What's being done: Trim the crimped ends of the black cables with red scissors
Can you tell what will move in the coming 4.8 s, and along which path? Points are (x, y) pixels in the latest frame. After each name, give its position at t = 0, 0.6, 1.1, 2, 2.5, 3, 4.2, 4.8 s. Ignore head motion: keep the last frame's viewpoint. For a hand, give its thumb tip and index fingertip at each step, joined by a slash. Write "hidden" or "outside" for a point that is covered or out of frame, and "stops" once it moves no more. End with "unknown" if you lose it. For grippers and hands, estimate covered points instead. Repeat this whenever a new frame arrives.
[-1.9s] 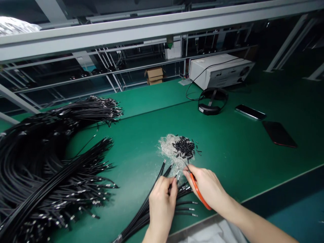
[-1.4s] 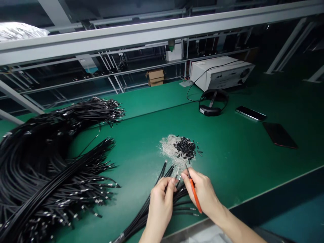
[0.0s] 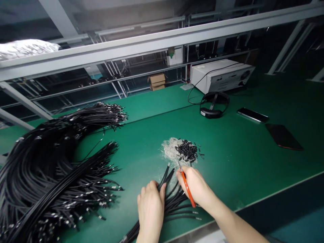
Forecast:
red-handled scissors: (186, 184) (182, 185) (189, 185) (193, 194) (194, 191) (194, 184) (191, 187) (193, 187)
black cable with crimped end: (163, 181) (156, 176) (172, 183) (177, 181) (178, 181) (175, 182) (173, 181) (175, 177)
left hand: (163, 184)/(157, 189) (157, 181)/(155, 183) (176, 182)/(178, 181) (179, 179)/(179, 186) (179, 178)/(180, 184) (178, 182)/(177, 184) (174, 185)/(175, 181) (175, 179)/(178, 184)
right hand: (179, 173)/(179, 182) (173, 171)/(172, 175) (178, 170)/(180, 178) (187, 183)/(189, 183) (188, 181)/(192, 184) (179, 174)/(180, 181) (178, 173)/(178, 178) (183, 178)/(187, 177)

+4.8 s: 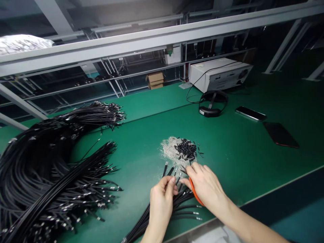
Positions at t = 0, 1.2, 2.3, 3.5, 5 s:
red-handled scissors: (192, 186) (196, 183) (184, 176) (184, 185) (194, 179)
black cable with crimped end: hidden hidden (164, 180) (170, 175) (173, 178)
left hand: (175, 178)/(177, 183) (177, 179)/(178, 183) (163, 185)/(159, 196) (178, 179)/(179, 180) (179, 178)/(178, 178)
right hand: (183, 178)/(187, 176) (184, 171)/(185, 174) (173, 164)/(177, 174) (181, 173)/(181, 178) (180, 171)/(180, 175)

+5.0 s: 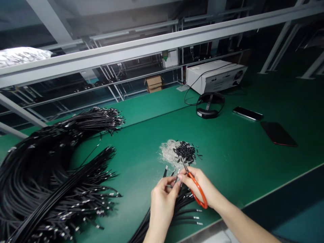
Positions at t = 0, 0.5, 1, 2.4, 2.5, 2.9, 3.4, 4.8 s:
red-handled scissors: (193, 183) (192, 184) (191, 185) (192, 190) (192, 189) (199, 186) (190, 182) (194, 190)
black cable with crimped end: hidden hidden hidden hidden hidden hidden (162, 187) (175, 180)
left hand: (179, 181)/(178, 182) (174, 182)/(175, 182) (173, 182)/(176, 181) (181, 180)/(181, 187) (180, 180)/(181, 187) (175, 182)/(176, 186) (162, 196)/(158, 202) (176, 180)/(178, 187)
right hand: (180, 175)/(180, 178) (178, 173)/(181, 181) (178, 172)/(179, 178) (189, 178)/(188, 182) (187, 177)/(188, 182) (183, 178)/(187, 183) (180, 171)/(183, 178) (185, 180)/(188, 179)

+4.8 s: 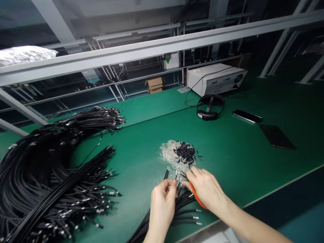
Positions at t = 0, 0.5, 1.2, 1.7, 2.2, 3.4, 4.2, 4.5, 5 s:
red-handled scissors: (193, 190) (192, 192) (196, 182) (192, 186) (190, 189) (190, 187) (192, 188) (198, 193) (182, 177)
left hand: (176, 180)/(178, 187) (178, 180)/(179, 189) (177, 178)/(179, 186) (180, 181)/(179, 184) (178, 181)/(178, 186) (176, 178)/(176, 185) (176, 178)/(178, 187) (165, 183)/(163, 185) (161, 192)/(159, 203)
right hand: (185, 181)/(188, 180) (187, 179)/(188, 183) (188, 171)/(189, 175) (179, 172)/(179, 178) (182, 177)/(183, 181) (181, 176)/(181, 178) (182, 175)/(180, 176) (186, 182)/(191, 187) (169, 167)/(173, 173)

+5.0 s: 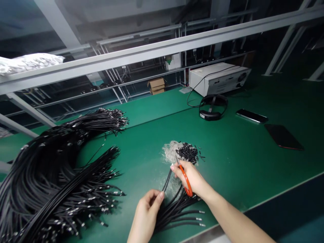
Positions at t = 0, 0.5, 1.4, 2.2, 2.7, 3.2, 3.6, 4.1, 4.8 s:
red-handled scissors: (184, 178) (188, 183) (192, 192) (199, 183) (193, 185) (188, 190) (191, 193) (193, 192) (198, 187)
black cable with crimped end: (166, 184) (173, 180) (176, 181) (176, 179) (176, 183) (176, 182) stops
left hand: (163, 192)/(162, 202) (170, 182)/(171, 177) (179, 182)/(180, 188) (179, 180)/(181, 186) (180, 184)/(180, 187) (179, 183)/(179, 189) (179, 183)/(178, 187) (180, 182)/(179, 188) (181, 183)/(180, 185)
right hand: (171, 167)/(176, 173) (178, 171)/(179, 177) (186, 182)/(188, 183) (190, 173)/(193, 177) (178, 175)/(180, 181) (183, 179)/(184, 184) (183, 189)/(187, 184) (187, 181)/(188, 183) (184, 176)/(184, 179)

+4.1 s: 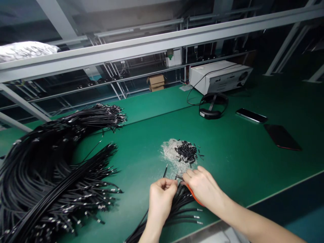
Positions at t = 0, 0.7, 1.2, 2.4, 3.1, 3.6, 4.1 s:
red-handled scissors: (191, 191) (197, 186) (195, 189) (195, 188) (194, 187) (190, 191) (195, 188)
left hand: (179, 180)/(177, 187) (180, 182)/(178, 184) (180, 185)/(176, 186) (177, 187)/(178, 187) (178, 185)/(180, 188) (177, 182)/(178, 190) (178, 183)/(179, 191)
right hand: (185, 180)/(187, 182) (183, 175)/(182, 178) (179, 179)/(180, 182) (182, 178)/(182, 182) (184, 178)/(183, 180) stops

